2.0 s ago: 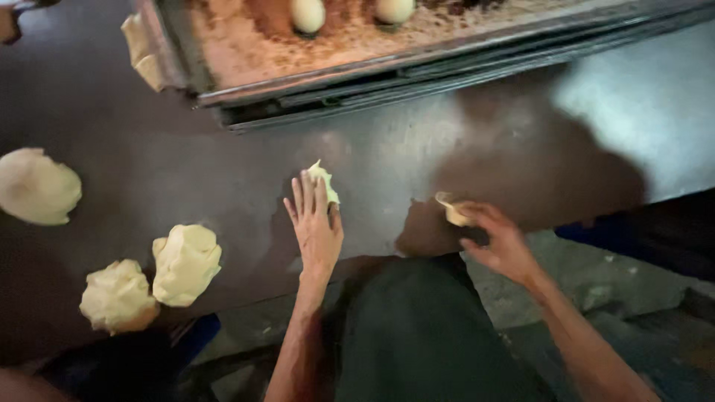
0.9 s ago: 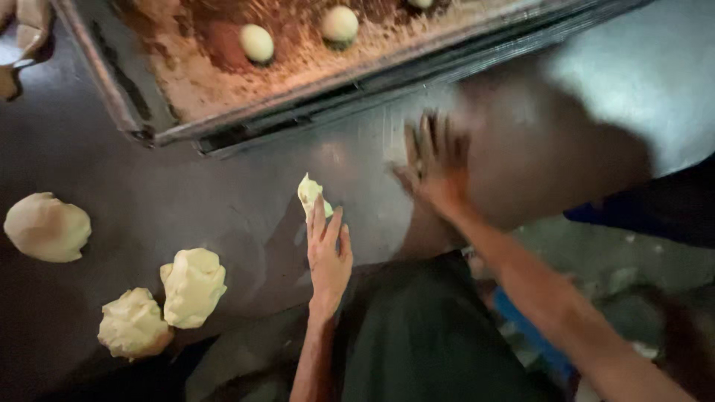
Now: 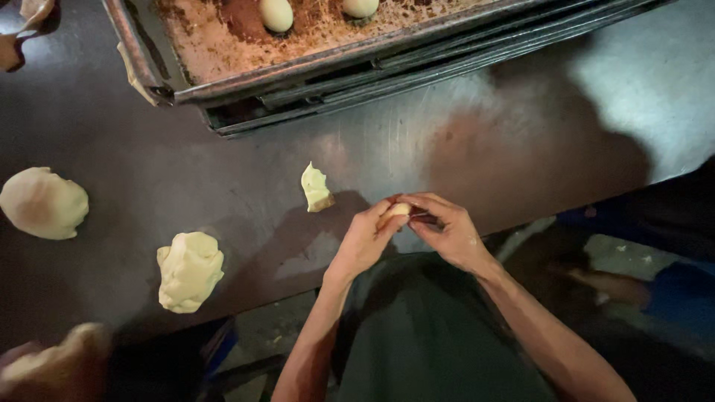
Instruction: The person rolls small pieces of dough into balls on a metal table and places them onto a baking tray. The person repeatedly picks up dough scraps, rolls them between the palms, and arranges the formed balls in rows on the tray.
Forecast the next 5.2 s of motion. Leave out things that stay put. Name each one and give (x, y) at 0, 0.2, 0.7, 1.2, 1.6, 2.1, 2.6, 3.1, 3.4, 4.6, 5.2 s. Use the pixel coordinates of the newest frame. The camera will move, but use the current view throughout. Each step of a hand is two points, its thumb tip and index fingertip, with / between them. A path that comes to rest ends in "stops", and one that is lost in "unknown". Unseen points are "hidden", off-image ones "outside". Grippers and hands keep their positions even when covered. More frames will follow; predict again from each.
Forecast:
small dough piece: (399, 210) (395, 222) (392, 228) (395, 233) (343, 224) (382, 230) (388, 234) (384, 232) (385, 232) (387, 234) (293, 260)
small dough bit: hidden hidden hidden hidden (432, 205) (432, 161) stops
small dough bit: hidden hidden hidden hidden hidden hidden hidden hidden (406, 244) (399, 118) (399, 118)
left hand: (404, 219)/(403, 203) (397, 230)/(396, 231) (398, 231)/(392, 242) (395, 235)/(387, 243) (349, 215)/(358, 207) (386, 231)/(388, 231) (389, 233)/(381, 242) (387, 233)/(382, 241) (362, 221)/(363, 230) (389, 235)/(380, 247) (294, 258)/(267, 236)
right hand: (413, 228)/(404, 204) (407, 224)/(398, 208) (402, 239)/(389, 218) (401, 243)/(399, 231) (425, 209)/(426, 195) (397, 239)/(380, 221) (395, 248)/(390, 229) (392, 242)/(394, 232) (399, 246)/(404, 247) (389, 242)/(401, 235) (468, 207)/(491, 175)

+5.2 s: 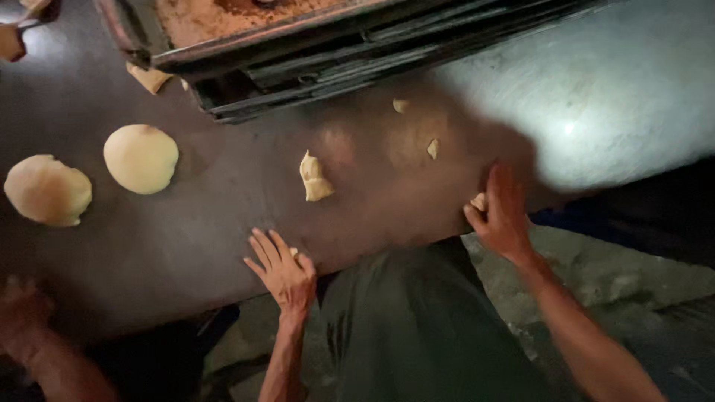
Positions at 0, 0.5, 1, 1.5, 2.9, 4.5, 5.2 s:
small dough piece: (294, 252) hidden hidden hidden (188, 186) hidden outside
small dough ball: (478, 202) hidden hidden hidden (569, 46) hidden outside
small dough bit: (433, 148) (433, 148) (433, 148) (433, 148) (433, 148) (323, 221) hidden
left hand: (295, 250)/(268, 227) (276, 230)/(245, 215) (263, 227)/(234, 202) (266, 214)/(245, 183) (210, 180)/(172, 180) (331, 227)/(327, 216) (289, 214)/(271, 187)
right hand: (472, 197)/(496, 163) (480, 159)/(495, 129) (476, 154)/(475, 137) (479, 150)/(473, 129) (563, 63)/(582, 25) (436, 207)/(434, 192) (418, 165)/(417, 143)

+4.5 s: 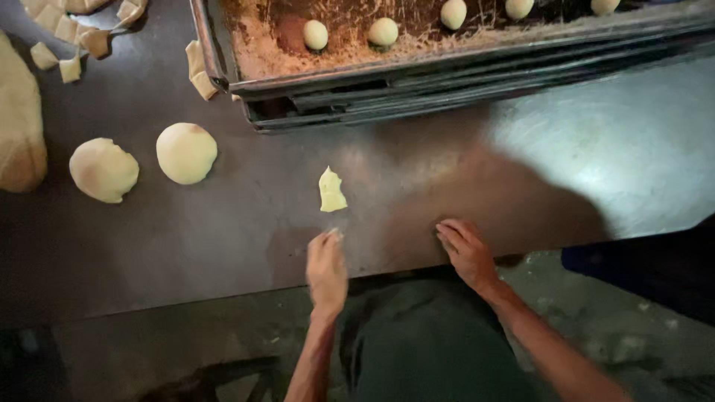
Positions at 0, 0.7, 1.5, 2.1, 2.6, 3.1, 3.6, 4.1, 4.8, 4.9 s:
small dough bit: (334, 233) hidden hidden hidden (258, 236) outside hidden hidden hidden hidden
small dough bit: hidden hidden hidden hidden (476, 218) outside hidden hidden hidden hidden
left hand: (341, 240)/(339, 230) (305, 223)/(293, 197) (290, 223)/(279, 189) (283, 206)/(268, 175) (256, 230)/(256, 225) outside unknown
right hand: (440, 237)/(439, 223) (428, 196)/(430, 177) (436, 205)/(424, 186) (435, 182)/(432, 159) (474, 226)/(480, 210) outside (426, 82)/(425, 71) (347, 192)/(325, 177) (440, 226)/(439, 211) (438, 228)/(437, 209)

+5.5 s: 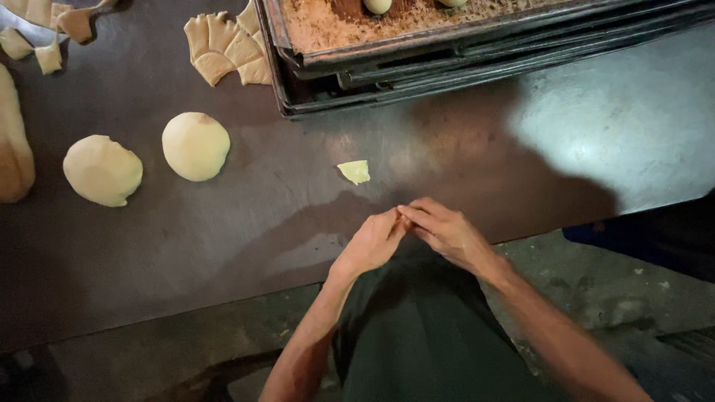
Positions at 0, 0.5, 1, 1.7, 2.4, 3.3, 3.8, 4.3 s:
small dough piece: (402, 218) (406, 227) (460, 217) hidden hidden (499, 214) outside hidden
small dough ball: hidden hidden hidden hidden hidden (298, 233) outside hidden
left hand: (406, 222)/(401, 221) (395, 225)/(396, 240) (337, 238)/(321, 205) (315, 208)/(298, 183) (316, 212)/(308, 177) (297, 230)/(285, 220) outside outside
right hand: (412, 234)/(400, 209) (409, 234)/(411, 235) (438, 212)/(459, 175) (464, 174)/(457, 148) (463, 183)/(449, 162) (498, 216)/(501, 204) outside outside

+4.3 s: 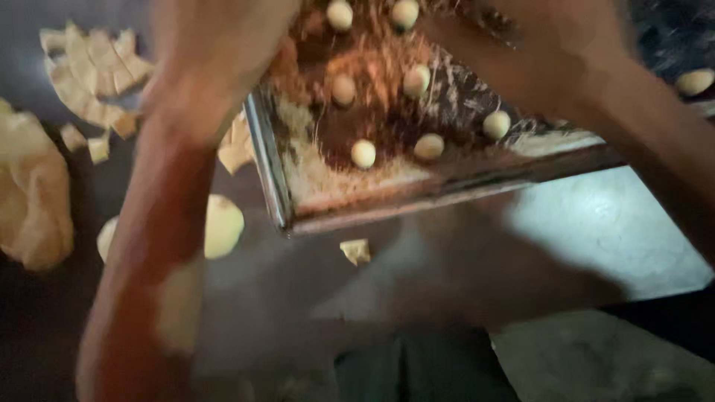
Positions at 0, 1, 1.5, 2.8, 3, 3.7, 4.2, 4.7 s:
pale dough scrap: (355, 251) (386, 292) (393, 313) (333, 319) hidden hidden hidden hidden
left hand: (204, 24)/outside (387, 292)/(391, 294) (394, 307)/(386, 310) (332, 309)/(317, 283) (350, 288)/(336, 260) (366, 270)/(372, 240) (371, 265)/(377, 235) (382, 253)/(381, 225)
right hand: (463, 59)/(443, 33) (395, 305)/(387, 289) (399, 324)/(394, 312) (448, 305)/(461, 269) (432, 280)/(446, 250) (460, 261)/(446, 241) (467, 256)/(463, 253) (471, 247)/(466, 233)

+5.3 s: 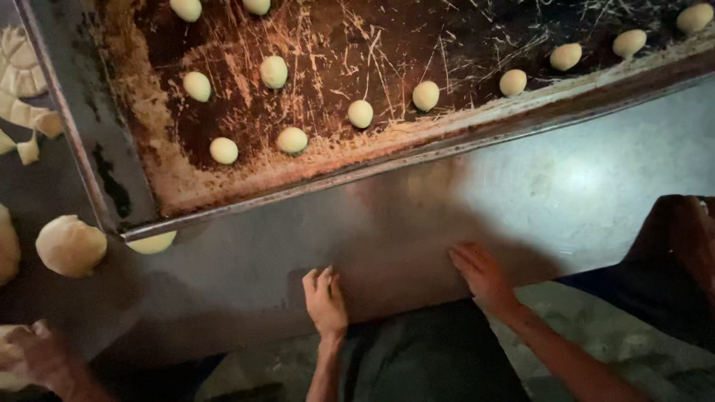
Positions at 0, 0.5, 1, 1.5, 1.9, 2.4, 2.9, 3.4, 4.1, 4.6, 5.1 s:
pale dough scrap: hidden (339, 107) (334, 33) (334, 33) (334, 33) (334, 33) hidden hidden hidden hidden hidden
small dough ball: hidden (464, 41) (397, 15) (397, 15) (397, 15) hidden hidden hidden hidden hidden hidden
small scored dough sheet: (168, 136) (168, 136) (168, 136) (168, 136) (168, 136) (168, 136) (184, 135) (187, 170) (355, 255) (397, 212) (385, 210)
left hand: (336, 272)/(330, 264) (356, 129)/(336, 96) (351, 48)/outside (322, 291)/(312, 276) (276, 285)/(270, 272) (182, 177)/(169, 163) (206, 114)/(187, 108) (210, 177)/(195, 180) (335, 233)/(323, 221) (376, 220)/(366, 194) (417, 239)/(420, 211)
right hand: (452, 262)/(449, 247) (473, 68)/(476, 40) (416, 29)/outside (427, 273)/(412, 255) (396, 278)/(387, 262) (287, 261)/(285, 235) (270, 254)/(273, 229) (273, 256)/(278, 228) (376, 254)/(376, 243) (421, 229)/(423, 212) (472, 265)/(469, 249)

